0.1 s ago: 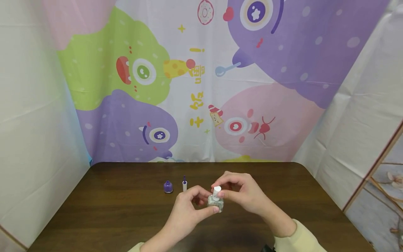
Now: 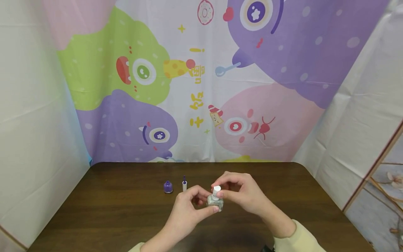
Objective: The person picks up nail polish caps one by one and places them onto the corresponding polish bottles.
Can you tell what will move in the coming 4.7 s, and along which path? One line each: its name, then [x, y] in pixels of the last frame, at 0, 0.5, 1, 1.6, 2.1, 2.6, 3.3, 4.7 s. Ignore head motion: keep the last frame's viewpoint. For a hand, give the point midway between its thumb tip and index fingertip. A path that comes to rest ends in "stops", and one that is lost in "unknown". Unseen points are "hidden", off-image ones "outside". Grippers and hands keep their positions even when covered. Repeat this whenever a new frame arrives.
clear glitter nail polish bottle: [215, 203] [215, 202] [217, 206] [216, 206] [215, 201] [214, 200] [216, 198] [246, 169]
short white nail polish cap: [217, 191] [216, 190] [219, 194] [218, 194] [217, 189] [216, 188] [217, 186] [250, 160]
left hand: [213, 200] [212, 199] [214, 202] [214, 201] [213, 199] [213, 198] [214, 196] [171, 170]
right hand: [213, 187] [212, 187] [213, 192] [213, 192] [212, 189] [211, 189] [212, 186] [243, 159]

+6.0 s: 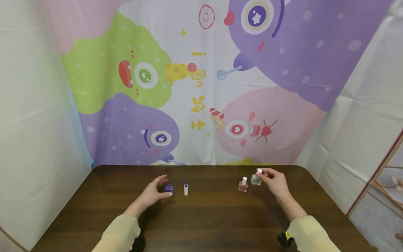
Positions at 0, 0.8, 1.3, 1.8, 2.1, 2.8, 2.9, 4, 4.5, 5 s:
clear glitter nail polish bottle: [256, 180] [256, 189] stops
short white nail polish cap: [259, 172] [258, 181] stops
left hand: [169, 181] [170, 187] stops
right hand: [253, 170] [252, 178] [253, 180] [251, 176] [247, 171] [232, 161] [231, 161] [206, 165] [197, 171] [191, 178]

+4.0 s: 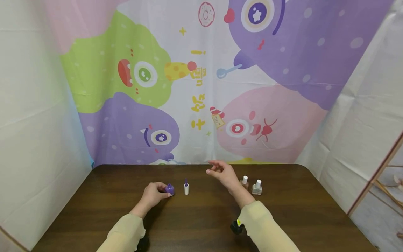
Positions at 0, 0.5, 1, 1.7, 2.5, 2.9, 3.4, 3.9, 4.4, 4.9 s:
white cap with purple brush: [186, 188] [186, 188] [186, 188] [186, 189] [189, 189] [192, 188] [196, 185] [203, 180] [210, 173] [222, 168]
right hand: [206, 164] [197, 170] [191, 177] [185, 185] [188, 184] [190, 184] [194, 181] [200, 176] [207, 170] [218, 164]

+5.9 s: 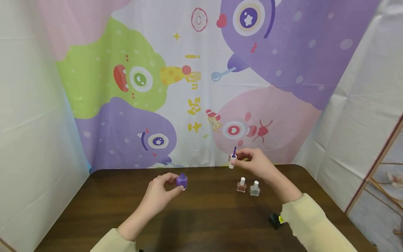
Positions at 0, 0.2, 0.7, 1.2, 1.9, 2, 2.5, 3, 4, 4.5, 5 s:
purple nail polish bottle: [181, 182] [184, 181] [190, 181] [198, 186] [205, 194] [207, 195] [207, 199] stops
white cap with purple brush: [232, 160] [233, 160] [236, 162] [237, 168] [232, 179] [232, 180] [231, 183] [232, 186] [233, 183] [232, 184] [231, 185]
left hand: [181, 181] [183, 180] [189, 181] [197, 186] [204, 194] [205, 194] [206, 198] stops
right hand: [227, 159] [228, 159] [231, 160] [231, 167] [230, 176] [229, 176] [228, 180] [226, 182] [226, 182] [224, 184] [222, 186]

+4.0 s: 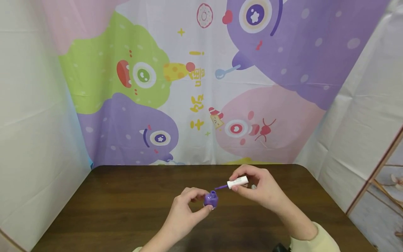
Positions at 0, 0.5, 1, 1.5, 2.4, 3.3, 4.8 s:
purple nail polish bottle: [211, 200] [211, 199] [211, 200] [212, 201] [215, 203] stops
white cap with purple brush: [237, 182] [236, 183] [234, 184] [231, 187] [228, 190] [224, 189] [223, 187]
left hand: [209, 198] [208, 198] [209, 198] [210, 199] [214, 200] [215, 201] [218, 199]
right hand: [229, 181] [227, 182] [225, 184] [223, 187] [220, 190] stops

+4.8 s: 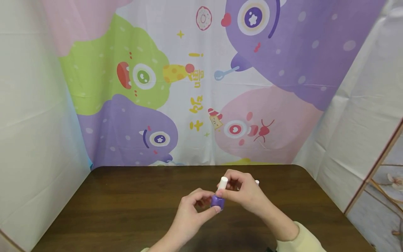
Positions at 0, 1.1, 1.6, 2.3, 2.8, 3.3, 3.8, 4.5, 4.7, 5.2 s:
right hand: [217, 188] [216, 179] [219, 181] [220, 182] [220, 184] [217, 184] [218, 189] stops

